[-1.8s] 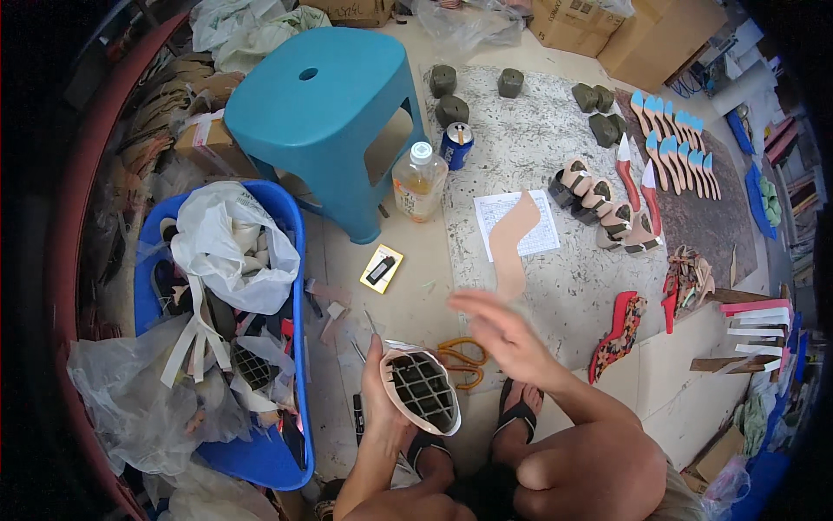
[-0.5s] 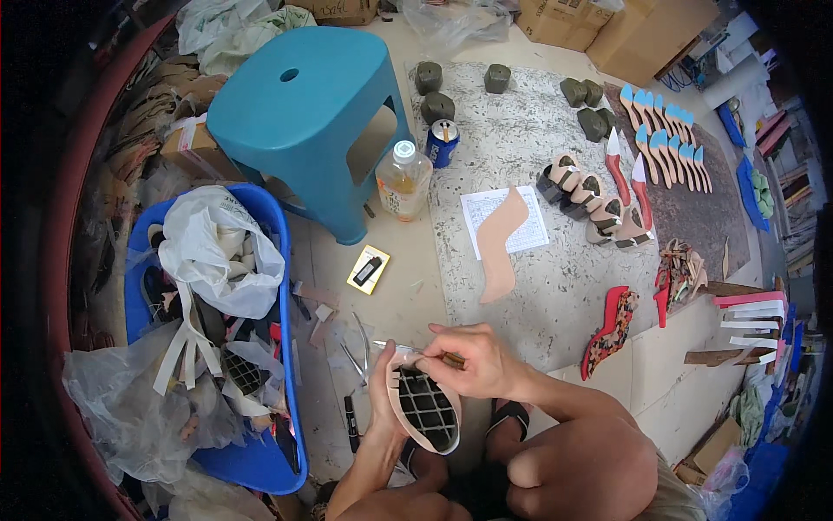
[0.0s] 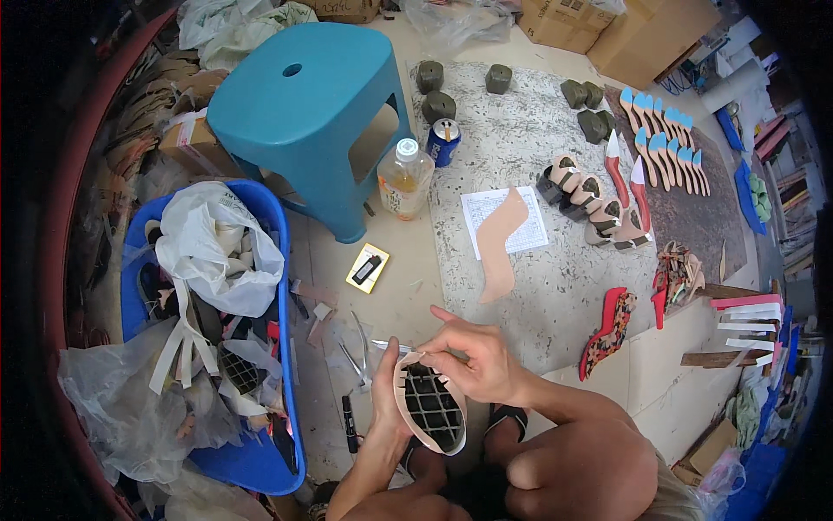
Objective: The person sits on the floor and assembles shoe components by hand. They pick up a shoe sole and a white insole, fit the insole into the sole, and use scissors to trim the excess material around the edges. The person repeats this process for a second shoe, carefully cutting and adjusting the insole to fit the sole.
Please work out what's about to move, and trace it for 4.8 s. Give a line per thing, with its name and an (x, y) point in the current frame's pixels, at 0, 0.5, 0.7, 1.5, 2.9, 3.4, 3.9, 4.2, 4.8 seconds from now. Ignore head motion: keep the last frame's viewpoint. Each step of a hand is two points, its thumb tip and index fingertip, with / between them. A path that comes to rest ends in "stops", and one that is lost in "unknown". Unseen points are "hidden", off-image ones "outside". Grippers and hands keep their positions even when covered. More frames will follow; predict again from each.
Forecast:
beige-wrapped block heel: (429, 405) (425, 401) (427, 403) (405, 382) (399, 367) (396, 355) (417, 367) (419, 362) (427, 362)
left hand: (385, 340)/(431, 345) (383, 341)/(420, 346) (381, 339)/(420, 345) (333, 363)/(369, 354) (323, 371)/(369, 381) (326, 378)/(371, 380) (383, 337)/(398, 321) (388, 340)/(397, 325) (394, 332)/(397, 317)
right hand: (429, 357)/(423, 353) (426, 361)/(428, 353) (424, 357)/(427, 355) (419, 361)/(397, 349) (428, 342)/(406, 332) (427, 324)/(403, 315) (426, 320)/(411, 316) (415, 323)/(403, 313) (428, 324)/(413, 316)

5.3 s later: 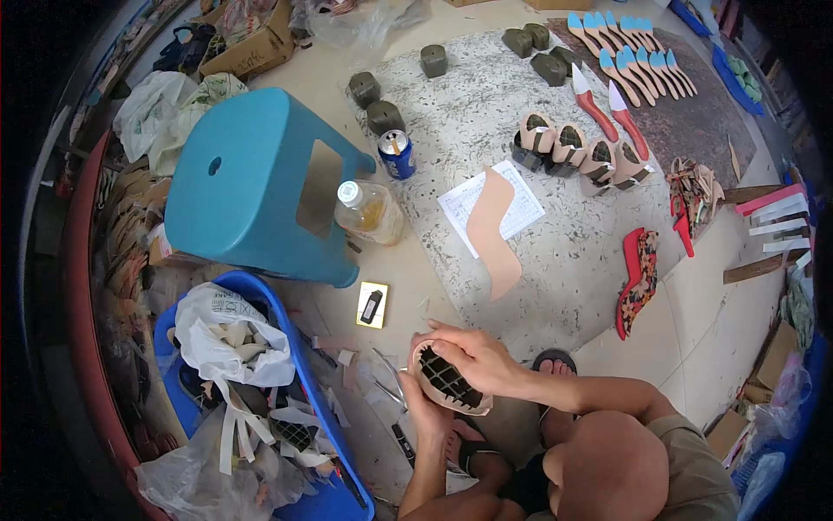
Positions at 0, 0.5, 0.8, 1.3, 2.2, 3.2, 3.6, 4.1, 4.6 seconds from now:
beige-wrapped block heel: (450, 379) (459, 392) (451, 403) (416, 382) (442, 381) (411, 390) (410, 391) (426, 397) (437, 398)
yellow-handled scissors: (476, 384) (476, 384) (476, 384) (473, 377) (475, 371) (489, 414) (488, 416) (502, 432) (499, 434)
left hand: (398, 368)/(416, 337) (392, 371)/(427, 356) (384, 385)/(421, 367) (371, 383)/(399, 358) (397, 374)/(422, 358) (373, 394)/(392, 370) (372, 399)/(387, 374) (402, 365)/(420, 361) (416, 363)/(434, 367)
right hand: (436, 343)/(423, 338) (431, 360)/(421, 361) (420, 380)/(409, 376) (493, 377)/(482, 352) (475, 403)/(470, 351) (490, 434)/(489, 402) (493, 437)/(486, 409) (525, 450)/(510, 419) (525, 451)/(522, 419)

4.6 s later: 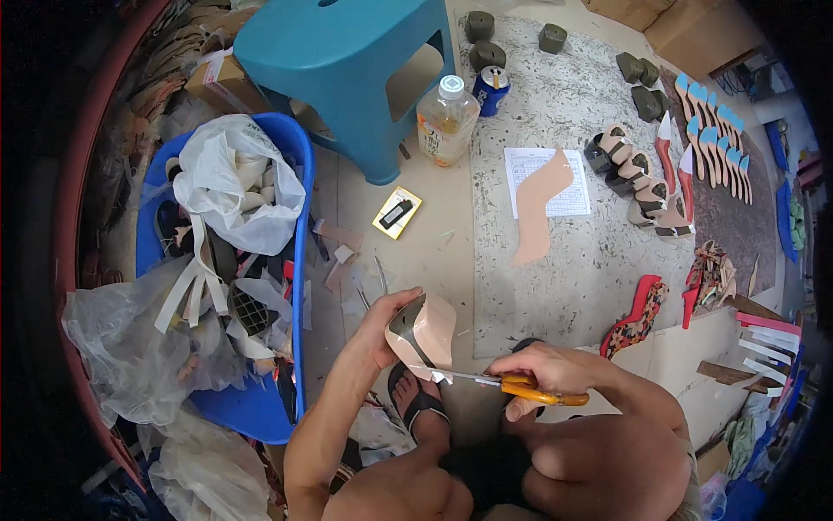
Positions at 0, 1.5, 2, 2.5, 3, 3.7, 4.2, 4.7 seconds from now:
beige-wrapped block heel: (420, 333) (379, 323) (414, 310) (442, 332) (451, 317) (443, 319) (417, 309) (402, 305)
yellow-handled scissors: (508, 383) (529, 303) (529, 303) (529, 303) (529, 303) (498, 312) (488, 315) (484, 312)
left hand: (416, 288)/(431, 300) (349, 293)/(380, 271) (360, 284)/(412, 268) (380, 298)/(444, 298) (419, 298)/(437, 279) (403, 294)/(445, 282) (374, 288)/(411, 270) (354, 289)/(388, 271)
right hand: (503, 420)/(503, 388) (472, 371)/(468, 351) (461, 350)/(459, 341) (444, 375)/(450, 278) (485, 287)/(458, 278) (478, 277)/(465, 261) (445, 338)/(442, 328) (443, 344)/(448, 339)

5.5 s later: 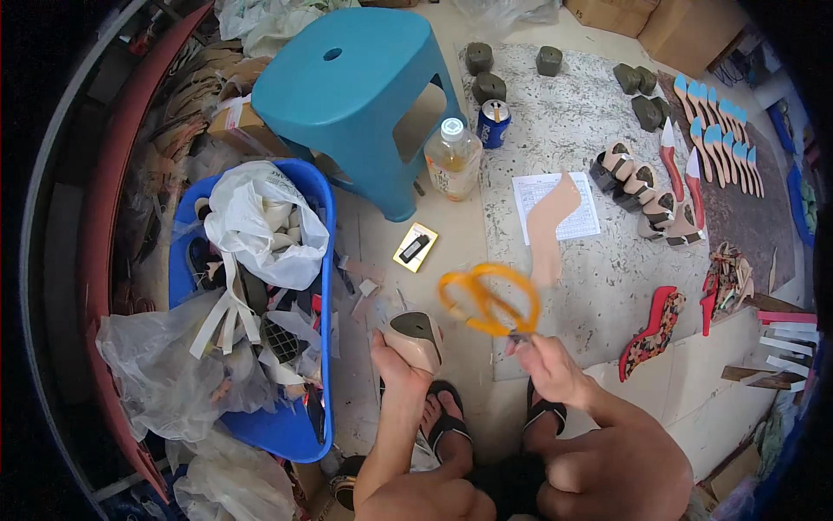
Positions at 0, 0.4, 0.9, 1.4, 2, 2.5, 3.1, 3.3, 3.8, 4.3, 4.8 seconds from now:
beige-wrapped block heel: (414, 341) (417, 344) (405, 342) (393, 350) (411, 346) (408, 342) (461, 341) (472, 350) (444, 361) (444, 358) (671, 183)
yellow-handled scissors: (500, 317) (485, 329) (449, 349) (452, 327) (469, 336) (483, 305) (481, 334) (480, 342) (478, 360) stops
left hand: (374, 331)/(403, 312) (383, 326)/(404, 303) (365, 327)/(392, 309) (340, 338)/(364, 315) (358, 336)/(388, 306) (363, 328)/(389, 302) (424, 316)/(441, 297) (438, 322)/(451, 301) (417, 322)/(452, 319) (414, 330)/(448, 325) (423, 331)/(439, 330)
right hand: (511, 349)/(514, 349) (494, 366)/(498, 358) (490, 368)/(496, 360) (494, 360)/(493, 353) (492, 368)/(499, 356) (505, 345)/(515, 341) (462, 371)/(467, 310) (469, 338)/(478, 321) (484, 376)/(471, 312) (481, 359)/(461, 334) (666, 212)/(663, 208)

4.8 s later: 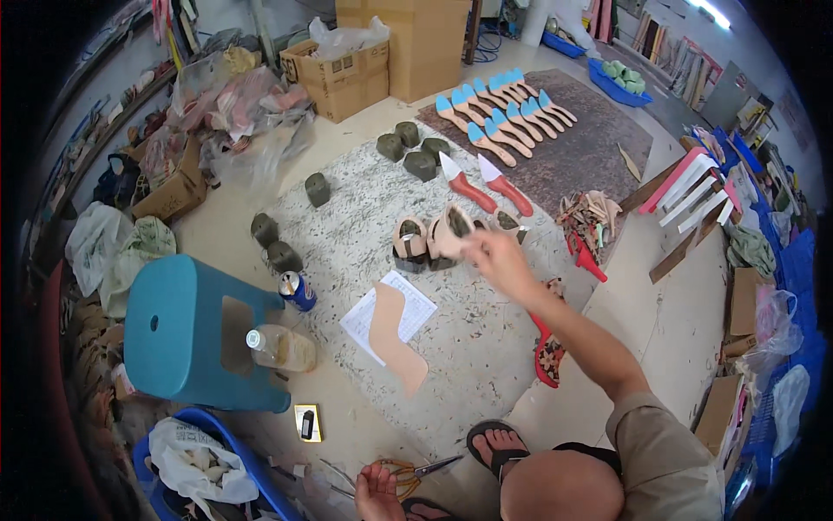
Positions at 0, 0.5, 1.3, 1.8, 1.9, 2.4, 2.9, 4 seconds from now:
beige-wrapped block heel: (453, 232) (485, 222) (475, 238) stops
beige S-shaped piece with white back: (387, 337) (387, 337) (371, 403) (392, 474) (395, 468) (397, 475) (384, 471) (382, 471)
left hand: (358, 476)/(368, 468) (371, 471)/(383, 466) (366, 468)/(397, 457) (393, 478)/(371, 454) (398, 479)/(374, 452) (401, 478)/(379, 457) (377, 479)/(371, 468) (384, 482)/(381, 470)
right hand: (470, 254)/(467, 252) (478, 233)/(483, 224) (410, 422)/(404, 421) (399, 457)/(390, 449) (392, 457)/(388, 451) (388, 441)/(385, 436) (390, 461)/(387, 455) (387, 469)/(388, 471)

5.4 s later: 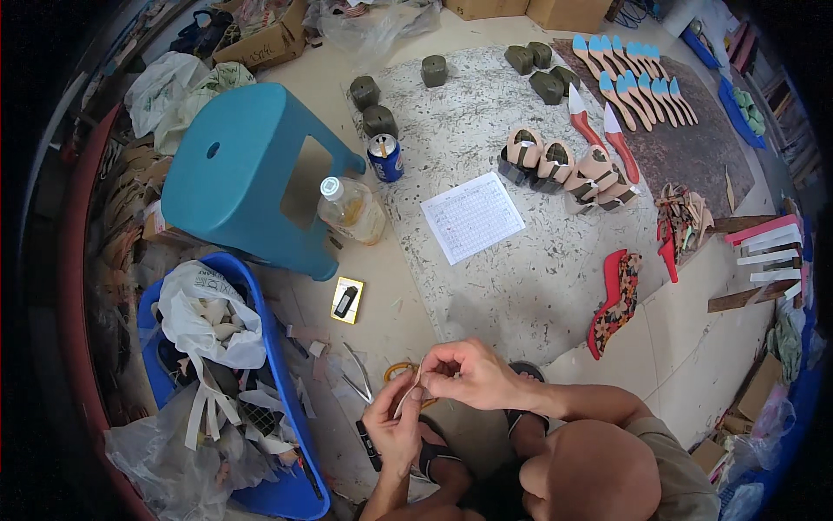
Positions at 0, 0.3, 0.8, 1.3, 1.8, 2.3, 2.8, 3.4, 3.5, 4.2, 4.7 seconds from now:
beige S-shaped piece with white back: (413, 388) (422, 380) (405, 355) (412, 366) (346, 372) (404, 360) (360, 413) (363, 365) (364, 355) (372, 281) (373, 387)
clear plastic backing film: hidden hidden hidden (478, 315) (536, 265) hidden hidden hidden hidden hidden hidden
dark olive block heel: (433, 70) (433, 70) (433, 70) (433, 70) (433, 70) (433, 70) (433, 70) (434, 69) (436, 67) (418, 20) (401, 371)
left hand: (417, 389)/(412, 374) (412, 390)/(415, 380) (406, 384)/(413, 381) (346, 398)/(351, 404) (283, 417)/(289, 397) (371, 406)/(376, 404) (346, 437)/(357, 395) (274, 400)/(281, 383) (269, 394)/(276, 379) (343, 350)/(355, 324) (380, 408)/(396, 385)
right hand: (427, 381)/(426, 379) (427, 391)/(429, 386) (424, 379)/(442, 380) (499, 298)/(508, 306) (593, 245)/(597, 250) (408, 332)/(391, 332) (374, 433)/(378, 405) (442, 88)/(425, 73) (435, 89)/(416, 80) (433, 24)/(428, 23) (441, 407)/(430, 318)

